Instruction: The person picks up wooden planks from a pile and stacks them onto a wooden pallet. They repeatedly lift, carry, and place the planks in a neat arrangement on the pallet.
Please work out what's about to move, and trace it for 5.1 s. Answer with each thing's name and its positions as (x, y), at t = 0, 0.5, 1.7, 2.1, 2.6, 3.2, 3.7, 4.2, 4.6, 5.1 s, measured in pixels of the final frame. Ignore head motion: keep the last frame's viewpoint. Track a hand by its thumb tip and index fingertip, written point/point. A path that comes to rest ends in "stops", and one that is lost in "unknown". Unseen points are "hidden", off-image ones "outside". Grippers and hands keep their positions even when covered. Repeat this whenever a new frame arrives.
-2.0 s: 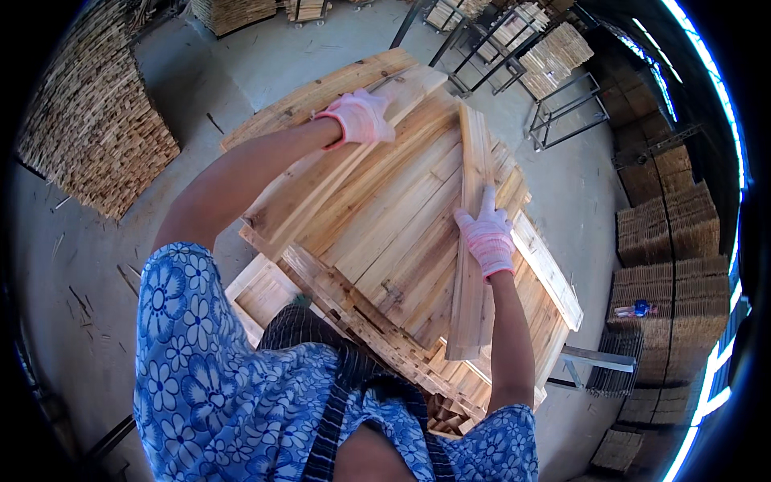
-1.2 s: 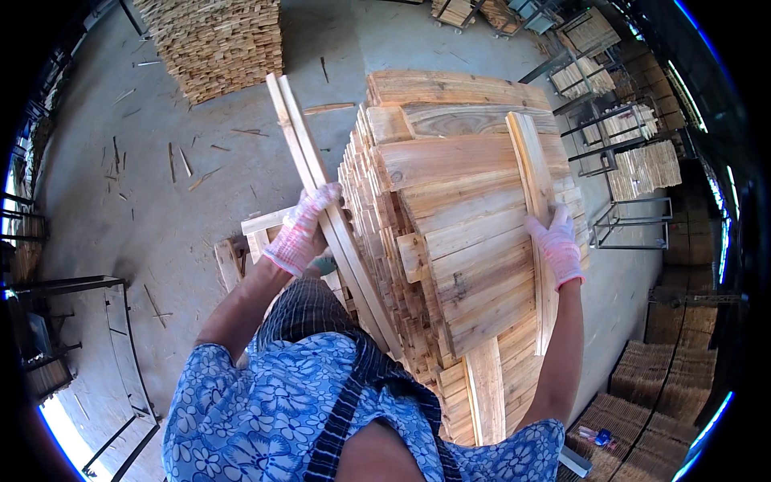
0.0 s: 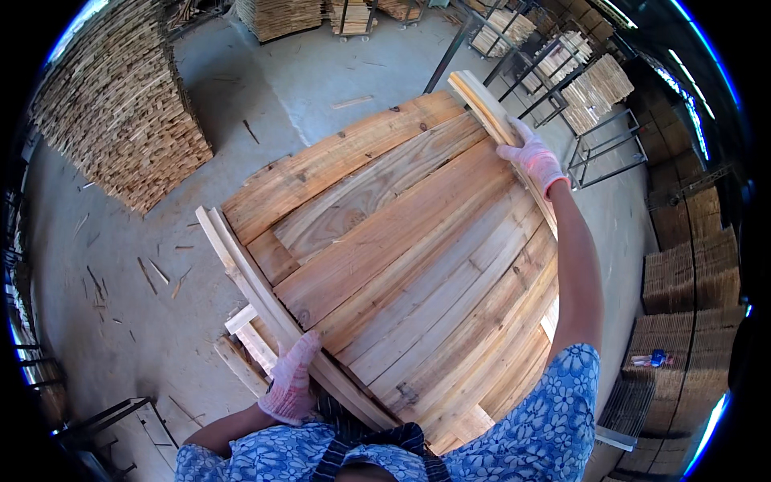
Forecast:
small bundle of pale wooden planks: (289, 331) (295, 330) (332, 353) (370, 286) (391, 310) stops
small bundle of tan wooden planks: (513, 147) (490, 157) (512, 190) stops
left hand: (317, 371)/(306, 332) (314, 327)/(310, 310) (299, 300)/(332, 270) (376, 340)/(419, 294) (427, 425)/(490, 379) outside/(426, 472) (417, 481)/(422, 461) outside/(412, 477) outside/(416, 480) outside/(410, 473)
right hand: (502, 151)/(511, 120) (476, 159)/(490, 128) (383, 431)/(397, 352) (415, 372)/(425, 321) (458, 397)/(497, 366) outside outside outside outside outside

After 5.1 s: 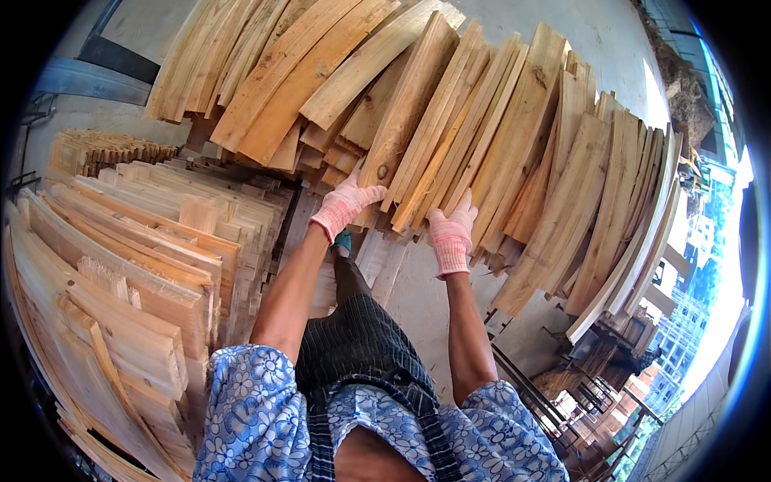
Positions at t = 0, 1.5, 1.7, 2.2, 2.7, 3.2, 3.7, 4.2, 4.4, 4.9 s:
large bundle of wooden planks: (443, 127) (392, 288) (372, 351) (113, 452) (132, 463) (133, 461) (148, 464) (137, 450) (139, 448) (131, 438)
left hand: (383, 191)/(366, 178) (383, 271)/(369, 210) (349, 409)/(321, 232) outside/(126, 480) (136, 481)/(120, 470) (119, 478)/(113, 477) outside/(125, 477) outside/(127, 479) outside/(126, 477) (131, 479)/(122, 468)
right hand: (429, 214)/(467, 195) (442, 172)/(393, 149) unknown

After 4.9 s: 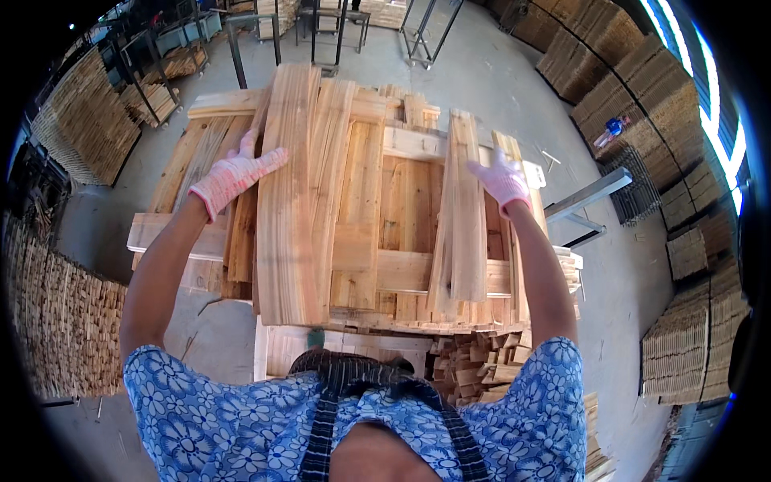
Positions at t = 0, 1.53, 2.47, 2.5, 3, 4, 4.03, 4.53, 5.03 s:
large bundle of wooden planks: (331, 199) (327, 184) (499, 214) (503, 221) (492, 238) (510, 222) (512, 222) (456, 229) (504, 247)
left hand: (285, 156)/(252, 131) (326, 165)/(292, 119) (509, 179)/(476, 167) (507, 184)/(473, 172) (506, 220)/(486, 181) (531, 186)/(515, 173) (536, 191)/(525, 177) (465, 202)/(443, 170) (540, 234)/(544, 219)
right hand: (472, 178)/(495, 159) (378, 145)/(403, 125) (514, 198)/(536, 169) (515, 208)/(539, 177) (514, 209)/(534, 187) (546, 186)/(522, 183) (551, 184)/(526, 180) (496, 203)/(507, 187) (539, 216)/(539, 205)

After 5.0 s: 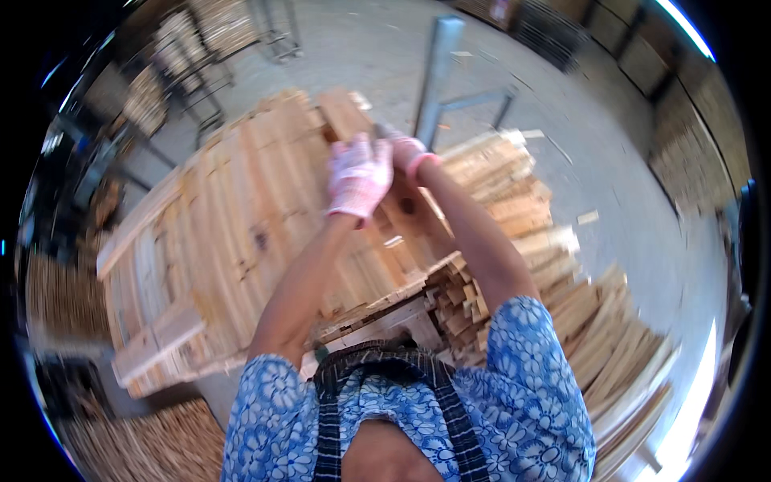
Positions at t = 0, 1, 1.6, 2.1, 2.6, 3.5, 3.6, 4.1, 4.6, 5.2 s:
large bundle of wooden planks: (361, 199) hidden hidden hidden hidden (308, 217) stops
bundle of orange and pale planks: hidden (510, 229) (506, 233) (503, 239) (510, 248) (512, 263) (504, 264) (485, 296) (517, 277) (291, 206)
left hand: (377, 163)/(373, 145) (481, 237)/(475, 217) (471, 245)/(445, 226) (463, 239)/(432, 237) (478, 265)/(458, 270) (488, 290)/(469, 277) (474, 293)/(454, 284) (457, 337)/(442, 322) (480, 340)/(466, 312) (295, 291)/(268, 268)
right hand: (368, 145)/(372, 130) (489, 284)/(515, 296) (494, 246)/(518, 249) (497, 256)/(522, 259) (508, 275)/(514, 276) (505, 298)/(484, 294) (493, 298)/(476, 295) (488, 324)/(484, 320) (524, 305)/(527, 285) (359, 191)/(381, 142)

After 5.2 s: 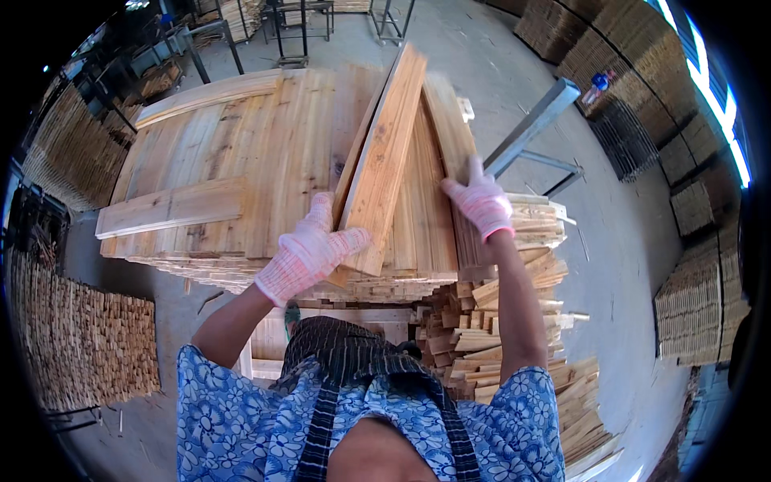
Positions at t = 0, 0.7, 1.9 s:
bundle of orange and pale planks: (392, 163) (389, 163) (341, 167)
left hand: (365, 236)/(336, 205) (388, 216)/(367, 187) (347, 181)/(330, 135)
right hand: (449, 184)/(482, 156) (388, 142)/(414, 135) (475, 187)/(489, 169)

